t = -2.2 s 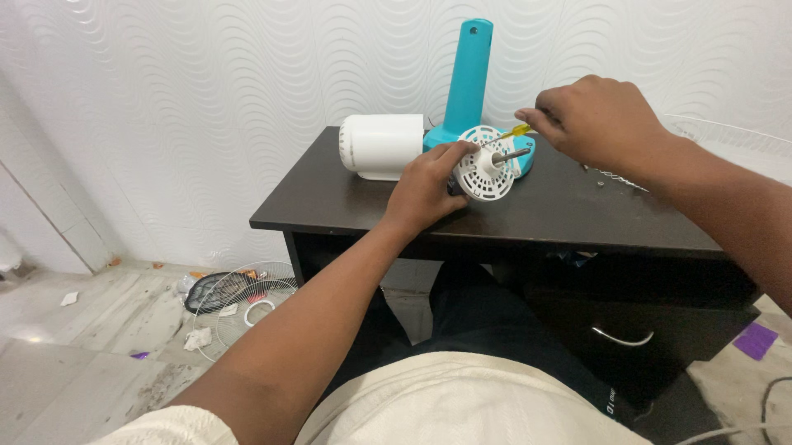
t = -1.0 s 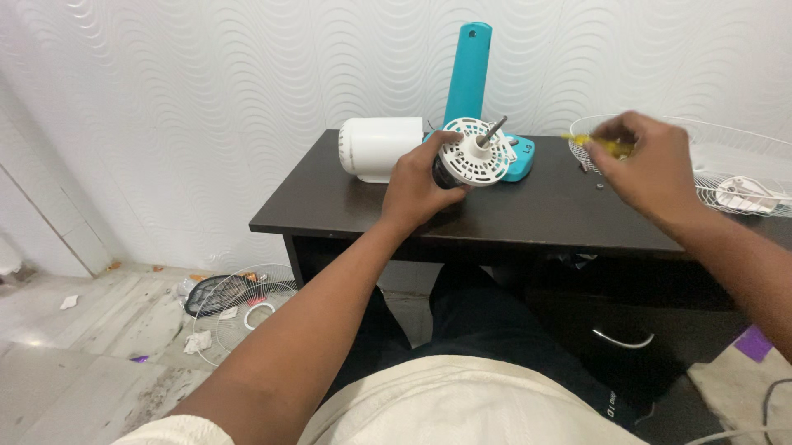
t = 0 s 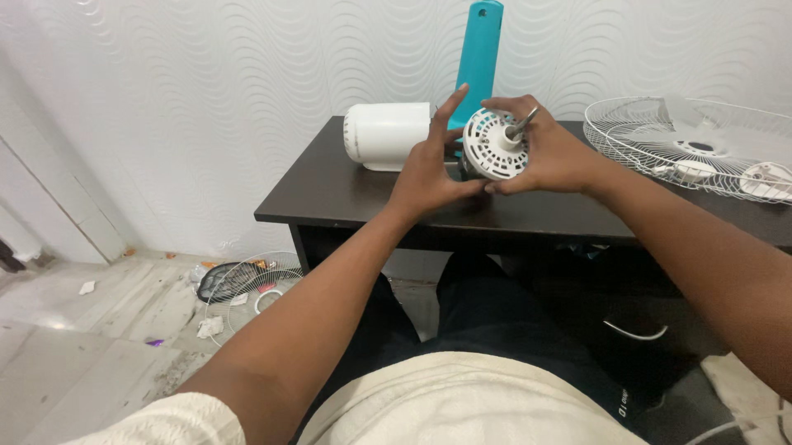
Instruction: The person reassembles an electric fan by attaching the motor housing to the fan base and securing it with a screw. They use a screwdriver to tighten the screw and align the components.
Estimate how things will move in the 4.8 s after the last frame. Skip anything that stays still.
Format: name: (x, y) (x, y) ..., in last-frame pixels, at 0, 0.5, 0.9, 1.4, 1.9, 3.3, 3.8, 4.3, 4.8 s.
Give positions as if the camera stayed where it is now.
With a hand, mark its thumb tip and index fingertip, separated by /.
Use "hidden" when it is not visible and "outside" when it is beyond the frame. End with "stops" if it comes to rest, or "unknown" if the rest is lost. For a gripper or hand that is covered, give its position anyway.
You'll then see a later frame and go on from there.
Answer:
fan motor with white vented plate and shaft: (493, 147) (510, 154) (508, 147) (504, 117) (488, 102) (468, 112) (471, 112) (470, 118) (457, 98)
white cylindrical motor housing: (387, 135) (387, 135) (395, 138) (403, 133) (426, 139) (431, 144) (430, 144) (432, 148) (428, 139)
left hand: (491, 186)/(461, 88) (379, 117)/(327, 97) (395, 137)/(357, 114) (397, 148)/(369, 114) (425, 183)/(403, 120) (438, 191)/(410, 133) (441, 192)/(421, 113) (443, 195)/(425, 121) (437, 180)/(410, 123)
right hand: (494, 192)/(488, 103) (516, 144)/(521, 115) (517, 136)/(519, 111) (513, 113)/(523, 76) (477, 144)/(493, 58) (450, 158)/(462, 77) (449, 154)/(471, 76) (448, 156)/(472, 78) (443, 126)/(456, 77)

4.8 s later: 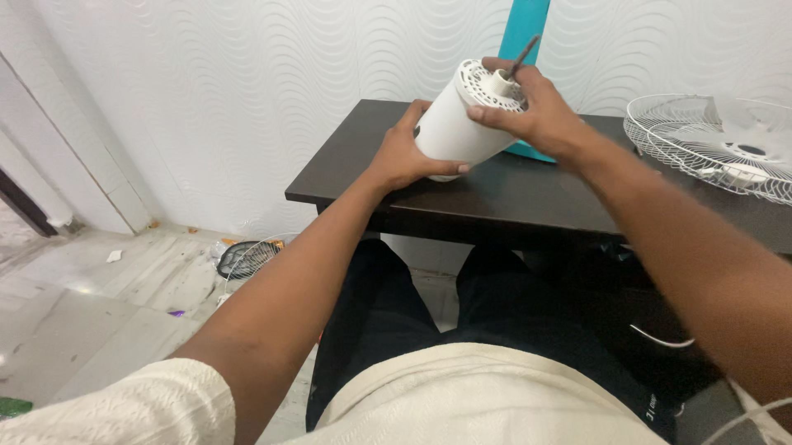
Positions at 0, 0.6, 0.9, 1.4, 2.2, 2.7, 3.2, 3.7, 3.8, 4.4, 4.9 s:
fan motor with white vented plate and shaft: (491, 88) (485, 71) (493, 83) (492, 73) (519, 146) (526, 135) (523, 124) (531, 122) (536, 122) (540, 112) (521, 95)
white cylindrical motor housing: (459, 127) (462, 127) (465, 135) (448, 112) (462, 138) (467, 141) (468, 135) (477, 139) (481, 141) (486, 137) (475, 115)
left hand: (463, 171)/(440, 112) (445, 134)/(443, 132) (446, 146)/(448, 129) (409, 105)/(426, 110) (446, 156)/(433, 93) (452, 165)/(440, 99) (458, 167)/(437, 100) (467, 178)/(454, 107) (468, 181)/(458, 108) (479, 179)/(461, 105) (473, 153)/(438, 101)
right hand: (475, 115)/(492, 66) (517, 68)/(500, 71) (480, 95)/(495, 63) (479, 79)/(488, 49) (514, 196)/(523, 100) (520, 187)/(525, 95) (504, 131)/(516, 105) (526, 137)/(535, 98) (533, 136)/(538, 98) (539, 121)/(552, 86) (500, 76)/(511, 76)

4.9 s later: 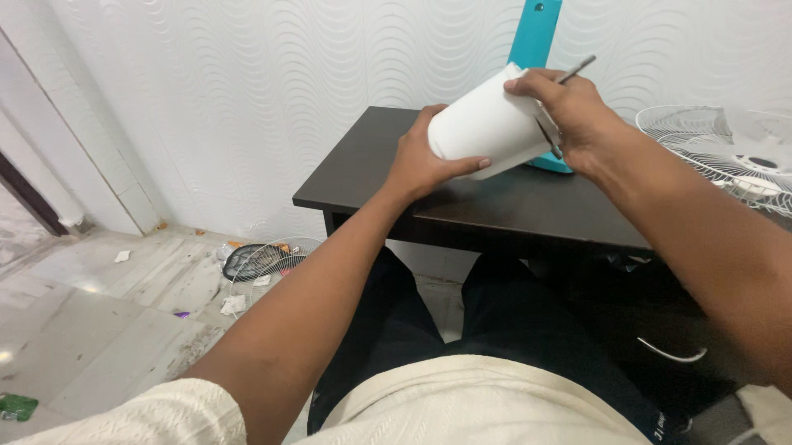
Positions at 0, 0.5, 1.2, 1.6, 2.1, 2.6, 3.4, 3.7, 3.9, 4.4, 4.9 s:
fan motor with white vented plate and shaft: (535, 105) (503, 64) (509, 88) (530, 129) (545, 144) (522, 128) (465, 100) (468, 93) (458, 95) stops
white cylindrical motor housing: (488, 125) (469, 113) (474, 123) (481, 135) (496, 148) (475, 140) (448, 140) (452, 142) (452, 147) stops
left hand: (485, 163)/(450, 109) (436, 113)/(453, 124) (473, 161)/(439, 104) (478, 178)/(453, 103) (484, 175)/(473, 114) (448, 120)/(431, 123) (405, 117)/(402, 134) (411, 122)/(405, 139) (413, 125)/(409, 137) (410, 132)/(418, 129) (414, 141)/(424, 118)
right hand: (514, 87)/(524, 86) (491, 49)/(483, 38) (509, 65)/(498, 52) (540, 106)/(514, 113) (577, 127)/(545, 116) (546, 95)/(516, 98) (452, 142)/(475, 66) (456, 143)/(469, 76) (448, 134)/(472, 79) (454, 136)/(453, 84) (462, 140)/(449, 87)

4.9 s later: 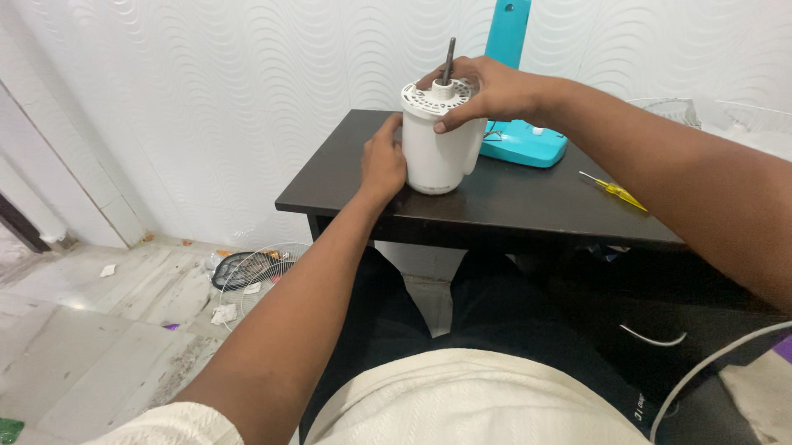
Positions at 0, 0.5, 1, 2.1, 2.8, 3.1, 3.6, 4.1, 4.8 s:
fan motor with white vented plate and shaft: (438, 98) (439, 94) (439, 98) (475, 117) (494, 121) (495, 125) (484, 110) (473, 102) (457, 98)
white cylindrical motor housing: (438, 148) (441, 149) (439, 151) (448, 147) (457, 146) (457, 148) (455, 144) (447, 137) (446, 135)
left hand: (395, 140)/(405, 117) (397, 137)/(408, 129) (398, 143)/(413, 131) (420, 129)/(439, 106) (433, 126)/(446, 107) (434, 126)/(448, 110) (420, 124)/(438, 111) (424, 142)/(416, 83) (464, 160)/(416, 99)
right hand: (442, 137)/(427, 85) (423, 114)/(428, 88) (428, 135)/(428, 90) (463, 164)/(467, 88) (472, 127)/(483, 91) (472, 134)/(486, 94) (464, 137)/(474, 82) (459, 150)/(468, 79) (490, 137)/(502, 93)

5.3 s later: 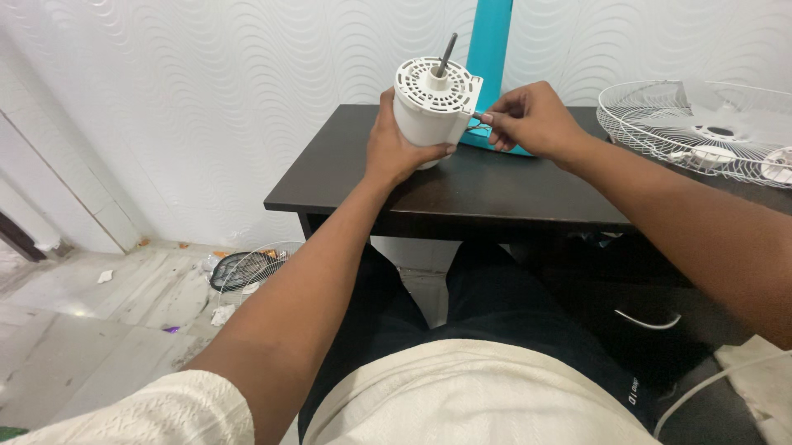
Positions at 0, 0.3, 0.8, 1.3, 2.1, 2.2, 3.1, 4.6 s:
yellow screwdriver: (596, 175) (587, 173) (573, 170) (512, 106) (501, 119) (505, 125) (507, 152) (521, 134)
fan motor with white vented plate and shaft: (437, 87) (436, 85) (445, 94) (464, 108) (474, 121) (476, 123) (477, 137) (485, 126)
white cylindrical motor housing: (428, 124) (430, 123) (431, 122) (437, 125) (440, 129) (441, 130) (443, 134) (452, 126)
left hand: (452, 148)/(402, 89) (451, 147)/(402, 91) (449, 154)/(408, 87) (458, 162)/(428, 90) (458, 169)/(440, 92) (458, 168)/(442, 95) (441, 175)/(448, 97) (442, 170)/(451, 90)
right hand: (485, 117)/(485, 125) (495, 112)/(497, 118) (581, 175)/(587, 170) (491, 114)/(487, 98) (482, 135)/(482, 117) (486, 140)/(488, 120) (485, 159)/(482, 148) (494, 140)/(494, 128)

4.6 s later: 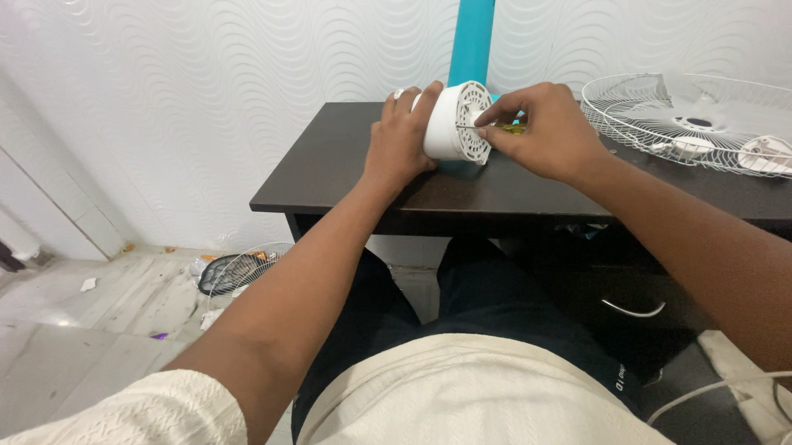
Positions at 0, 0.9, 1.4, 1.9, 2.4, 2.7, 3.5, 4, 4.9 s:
yellow screwdriver: (507, 127) (537, 73) (555, 113) (573, 155) (570, 155) (570, 154) (572, 154) (569, 155) (583, 159)
fan motor with white vented plate and shaft: (473, 121) (470, 95) (460, 92) (471, 126) (474, 120) (469, 118) (470, 121) (474, 119) (464, 111)
white cylindrical motor housing: (439, 122) (459, 134) (450, 126) (435, 124) (433, 121) (430, 120) (430, 122) (437, 121) (426, 117)
left hand: (431, 166)/(438, 86) (475, 162)/(438, 93) (472, 155)/(427, 87) (432, 166)/(433, 91) (439, 164)/(431, 87) (437, 165)/(426, 86) (429, 169)/(427, 90) (434, 169)/(430, 89) (426, 160)/(415, 86)
right hand: (482, 135)/(482, 123) (489, 103)/(508, 54) (520, 135)/(532, 100) (578, 164)/(575, 142) (570, 162)/(570, 145) (569, 162)/(570, 145) (567, 161)/(568, 143) (568, 160)/(569, 144) (521, 89)/(531, 69)

